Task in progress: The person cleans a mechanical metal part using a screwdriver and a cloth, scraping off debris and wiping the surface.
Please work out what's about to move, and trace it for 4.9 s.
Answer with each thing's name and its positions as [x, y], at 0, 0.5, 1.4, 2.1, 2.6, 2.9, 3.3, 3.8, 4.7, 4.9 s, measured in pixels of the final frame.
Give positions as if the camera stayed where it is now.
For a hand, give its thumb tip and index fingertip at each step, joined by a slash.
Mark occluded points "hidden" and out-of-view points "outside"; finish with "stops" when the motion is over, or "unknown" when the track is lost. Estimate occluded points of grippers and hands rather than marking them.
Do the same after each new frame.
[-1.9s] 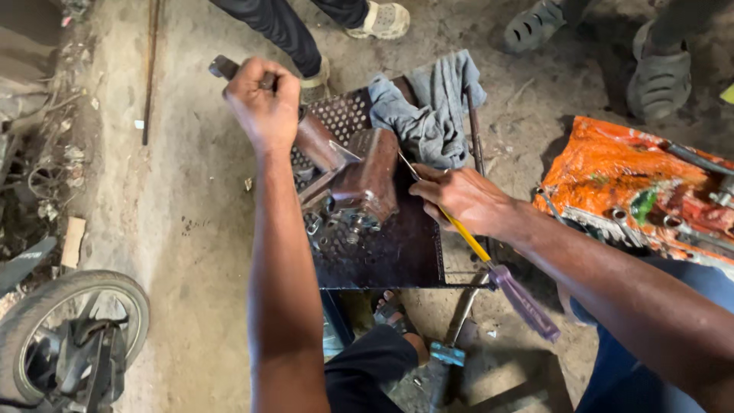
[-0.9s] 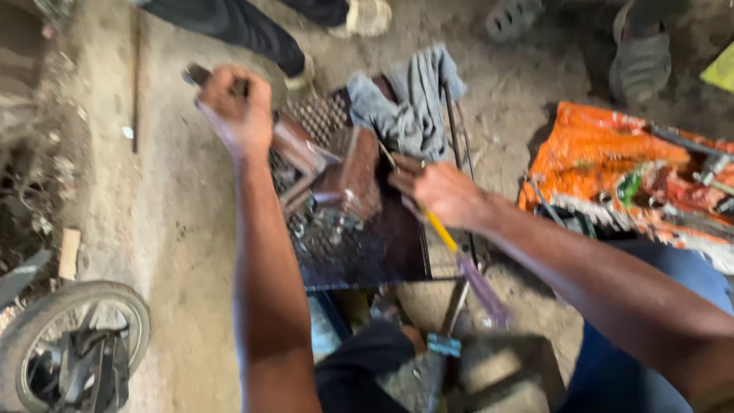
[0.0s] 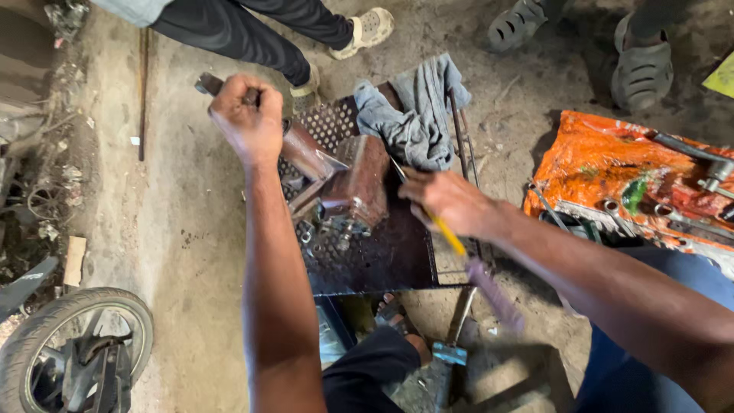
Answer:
yellow screwdriver with purple handle: [456, 245] [453, 247] [457, 264] [464, 256] [454, 250] [455, 249] [467, 257] [458, 267] [459, 270] [459, 261]
right hand: [418, 204]/[399, 197] [416, 212]/[400, 202] [421, 217]/[402, 200] [424, 214]/[408, 204] [418, 216]/[404, 200] [417, 211]/[399, 194] [420, 214]/[403, 200] [423, 214]/[402, 198] [423, 215]/[411, 200] [431, 221]/[406, 194]

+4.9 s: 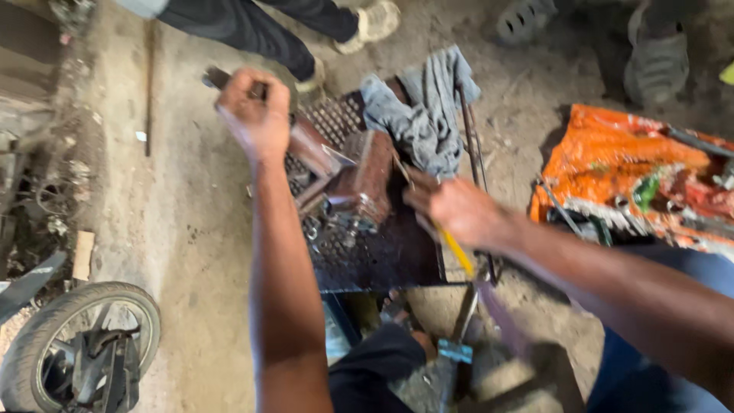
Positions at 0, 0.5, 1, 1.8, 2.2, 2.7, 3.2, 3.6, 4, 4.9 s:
yellow screwdriver with purple handle: [463, 258] [461, 239] [463, 249] [456, 252] [459, 261] [454, 268] [453, 259] [466, 245] [466, 245] [478, 260]
right hand: [435, 219]/[410, 191] [424, 217]/[406, 196] [424, 210]/[408, 189] [420, 204]/[410, 190] [425, 206]/[414, 193] [412, 211]/[403, 195] [434, 207]/[408, 183] [425, 211]/[411, 196] [421, 206]/[408, 190] [421, 206]/[405, 187]

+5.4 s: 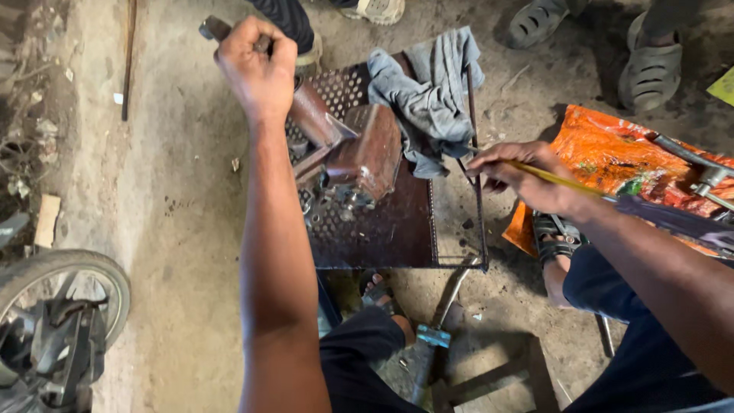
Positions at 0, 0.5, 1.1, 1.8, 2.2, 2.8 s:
yellow screwdriver with purple handle: [591, 190] [509, 243] [454, 307] [414, 227] [423, 218] [423, 218]
grey-blue cloth rag: [428, 98] [428, 98] [428, 98] [428, 98] [428, 98] [440, 76]
left hand: [280, 41]/[275, 49] [275, 43]/[273, 56] [282, 38]/[278, 50] [284, 41]/[279, 49] [282, 44]/[279, 51] [281, 29]/[280, 35]
right hand: [486, 170]/[470, 169] [458, 189]/[438, 175] [422, 255]/[396, 267] [457, 229]/[448, 221] [440, 175]/[439, 153] [469, 86]/[467, 84]

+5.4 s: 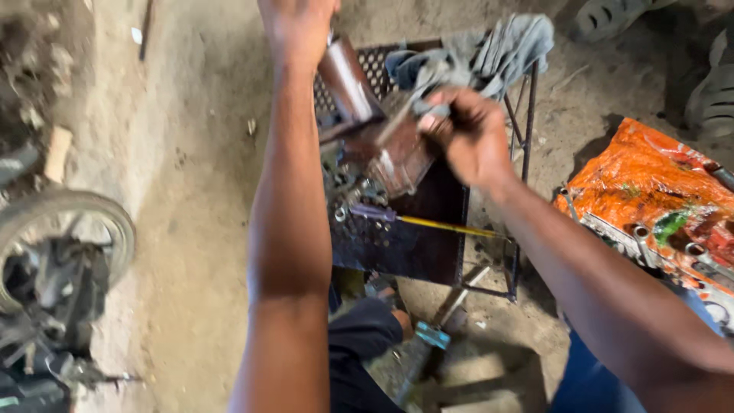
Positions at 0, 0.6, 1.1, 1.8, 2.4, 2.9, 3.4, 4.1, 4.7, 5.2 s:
brown metal gearbox with lever arm: [365, 115] [367, 107] [372, 113] [382, 124] [385, 136] [377, 145] [378, 148] [371, 170] [382, 169] [380, 152]
grey-blue cloth rag: [470, 64] [471, 73] [481, 63] [473, 50] [472, 61] [456, 66] [446, 83] [453, 80] [467, 74] [465, 79]
right hand: [435, 116]/[425, 119] [405, 145]/[401, 124] [410, 104]/[406, 97] [409, 105]/[417, 92] [404, 135]/[403, 119] [406, 109]/[413, 82] [450, 72]/[460, 61] [397, 112]/[395, 92] [395, 102]/[391, 87] [480, 104]/[485, 82]

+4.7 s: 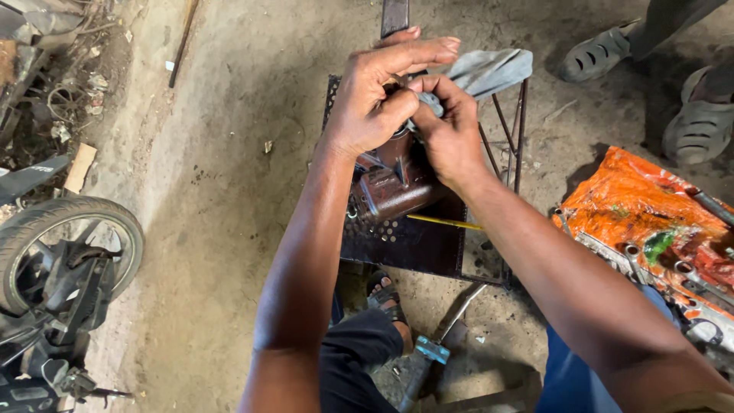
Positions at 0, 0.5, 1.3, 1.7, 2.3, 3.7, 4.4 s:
brown metal gearbox with lever arm: [397, 155] [395, 143] [392, 136] [384, 144] [386, 165] [384, 164] [400, 172]
yellow screwdriver with purple handle: [439, 220] [439, 220] [441, 236] [522, 202] [646, 159] [559, 276] [532, 302]
grey-blue cloth rag: [470, 76] [467, 90] [474, 95] stops
left hand: [402, 91]/[445, 56] [402, 80]/[425, 43] [414, 44]/[423, 55] [392, 61]/[372, 23] [367, 134]/[341, 60] [330, 104]/[317, 90] [374, 120]/[346, 74]
right hand: [408, 103]/[406, 90] [481, 113]/[485, 95] [483, 246]/[479, 238] [577, 198]/[568, 197] [551, 135]/[552, 138] [480, 235]/[471, 223] [489, 242]/[472, 219]

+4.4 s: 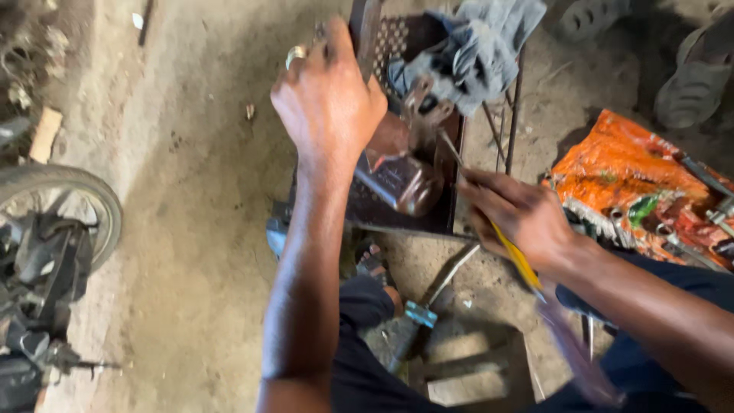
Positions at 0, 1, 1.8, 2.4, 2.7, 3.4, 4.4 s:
yellow screwdriver with purple handle: [528, 273] [566, 280] [482, 296] [461, 319] [460, 319] [515, 293] [518, 268]
left hand: [365, 82]/[335, 27] [358, 85]/[334, 44] [362, 84]/[339, 44] [359, 85]/[332, 38] [360, 88]/[336, 51] [357, 87]/[336, 54] [348, 89]/[319, 38]
right hand: [481, 215]/[466, 190] [483, 224]/[472, 206] [453, 249]/[440, 213] [446, 249]/[436, 217] [440, 251]/[432, 217] [466, 240]/[450, 219] [499, 210]/[467, 183]

